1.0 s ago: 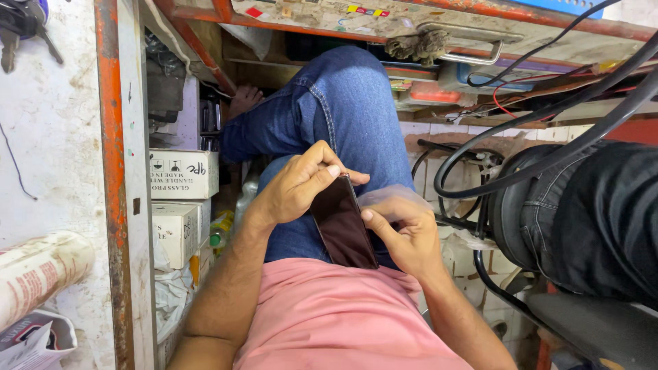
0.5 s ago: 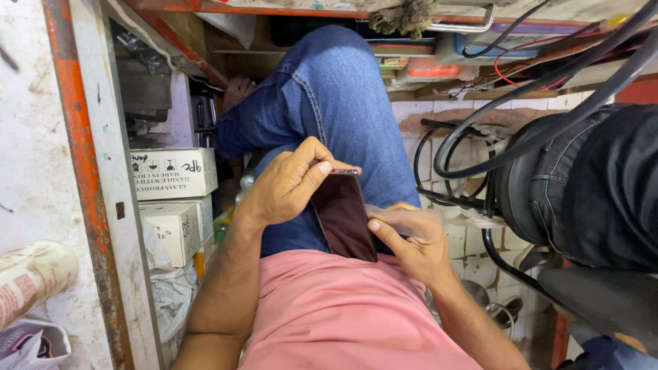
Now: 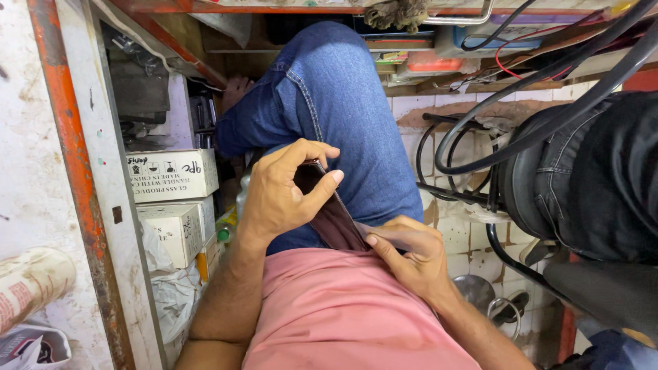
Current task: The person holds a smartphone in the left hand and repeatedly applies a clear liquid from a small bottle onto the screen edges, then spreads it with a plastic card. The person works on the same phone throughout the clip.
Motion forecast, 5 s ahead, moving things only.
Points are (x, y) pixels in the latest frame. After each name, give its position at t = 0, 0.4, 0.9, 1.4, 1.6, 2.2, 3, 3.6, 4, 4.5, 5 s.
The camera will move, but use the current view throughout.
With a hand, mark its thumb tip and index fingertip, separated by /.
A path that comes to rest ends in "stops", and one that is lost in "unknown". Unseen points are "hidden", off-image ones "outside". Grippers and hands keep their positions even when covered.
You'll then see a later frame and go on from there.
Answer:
black smartphone: (331, 211) (338, 181) (339, 158) (360, 167) (354, 173) (353, 176) (357, 183) (354, 183) (356, 180) (354, 164) (353, 165)
translucent plastic card: (396, 236) (421, 229) (414, 221) (428, 218) (427, 223) (436, 228) (426, 250) (421, 245) (439, 233) (446, 186) (441, 193)
left hand: (339, 174)/(330, 155) (327, 157)/(308, 148) (315, 135)/(298, 124) (334, 140)/(325, 132) (377, 202)/(369, 182) (371, 194)/(379, 196) (380, 188)/(381, 190) (377, 189)/(378, 192) (378, 185)/(382, 186) (369, 194)/(382, 157) (369, 196)/(382, 156)
right hand: (373, 238)/(368, 230) (388, 211)/(392, 201) (397, 201)/(401, 182) (412, 202)/(417, 189) (411, 209)/(416, 196) (413, 209)/(419, 200) (414, 223)/(421, 213) (409, 249)/(416, 209) (409, 223)/(425, 199) (421, 189)/(417, 177) (414, 190)/(420, 186)

